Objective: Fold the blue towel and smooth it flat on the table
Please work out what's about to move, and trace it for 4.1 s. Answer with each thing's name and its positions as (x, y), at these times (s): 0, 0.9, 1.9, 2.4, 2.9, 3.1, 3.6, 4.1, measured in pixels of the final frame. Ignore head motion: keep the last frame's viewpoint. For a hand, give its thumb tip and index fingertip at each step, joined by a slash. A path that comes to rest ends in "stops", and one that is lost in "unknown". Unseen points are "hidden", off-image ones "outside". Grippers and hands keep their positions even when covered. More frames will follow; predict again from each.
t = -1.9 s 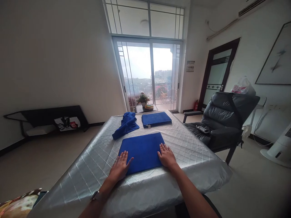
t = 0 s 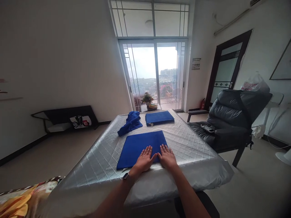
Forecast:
left hand: (155, 154)/(152, 148) (133, 162)/(125, 153) (138, 157)/(132, 149) (160, 148)/(158, 142) (133, 155)/(128, 149) (133, 155)/(128, 148) (133, 156)/(128, 149) (135, 151)/(130, 146)
right hand: (158, 153)/(160, 146) (159, 153)/(161, 146) (159, 147)/(161, 141) (160, 148)/(161, 142) (159, 147)/(161, 141) (159, 148)/(161, 142) (160, 141)/(162, 136) (158, 142)/(160, 137)

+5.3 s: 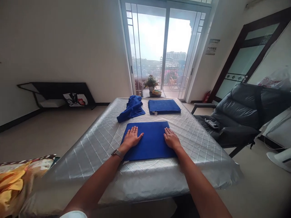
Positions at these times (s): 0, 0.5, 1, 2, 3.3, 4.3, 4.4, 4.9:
right hand: (164, 134)/(165, 129) (164, 137)/(163, 129) (165, 135)/(165, 129) (162, 127)/(163, 122) (161, 126)/(163, 122) (163, 127)/(165, 122) (163, 130)/(164, 124) (162, 133)/(165, 128)

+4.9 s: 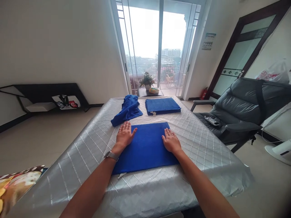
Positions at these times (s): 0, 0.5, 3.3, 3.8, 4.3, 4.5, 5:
left hand: (137, 129)/(131, 123) (165, 137)/(161, 131) (132, 144)/(127, 137) (132, 144)/(126, 137) (132, 144)/(126, 137) (132, 145)/(126, 137) (129, 144)/(125, 136)

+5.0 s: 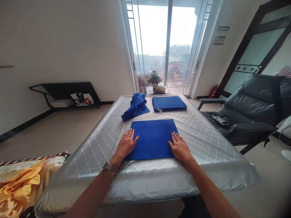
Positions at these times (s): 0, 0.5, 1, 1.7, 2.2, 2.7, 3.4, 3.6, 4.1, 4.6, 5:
left hand: (138, 136)/(134, 130) (177, 143)/(174, 135) (141, 149)/(136, 140) (142, 150)/(135, 140) (179, 146)/(173, 137) (136, 150)/(131, 141) (137, 150)/(132, 141) (136, 150)/(130, 141) (178, 141)/(174, 132) (142, 137)/(137, 131) (136, 137)/(133, 131)

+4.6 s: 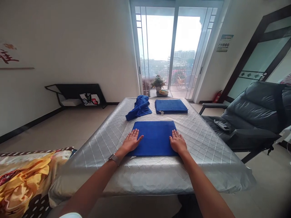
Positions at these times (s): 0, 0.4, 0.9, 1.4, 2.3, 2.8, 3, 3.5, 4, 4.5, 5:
left hand: (143, 136)/(139, 130) (138, 136)/(135, 131) (138, 136)/(136, 131) (145, 134)/(143, 128) (142, 126)/(137, 123) (141, 126)/(136, 123) (143, 127)/(138, 123) (166, 133)/(165, 127) (159, 124)/(156, 121) (143, 124)/(139, 121) (143, 125)/(139, 121)
right hand: (170, 137)/(173, 131) (170, 137)/(173, 131) (168, 130)/(171, 125) (168, 130)/(171, 125) (169, 130)/(171, 125) (167, 124)/(170, 120) stops

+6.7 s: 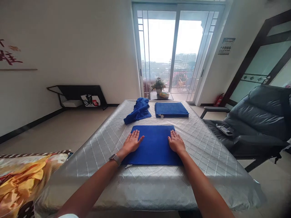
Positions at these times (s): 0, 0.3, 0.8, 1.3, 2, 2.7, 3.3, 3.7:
left hand: (144, 137)/(139, 132) (140, 139)/(134, 133) (141, 138)/(135, 132) (168, 152)/(165, 142) (138, 156)/(134, 145) (175, 158)/(172, 147) (139, 155)/(133, 145) (139, 156)/(134, 145)
right hand: (169, 137)/(171, 131) (171, 138)/(172, 131) (169, 149)/(172, 141) (169, 150)/(171, 141) (170, 152)/(172, 144) (170, 154)/(171, 145) unknown

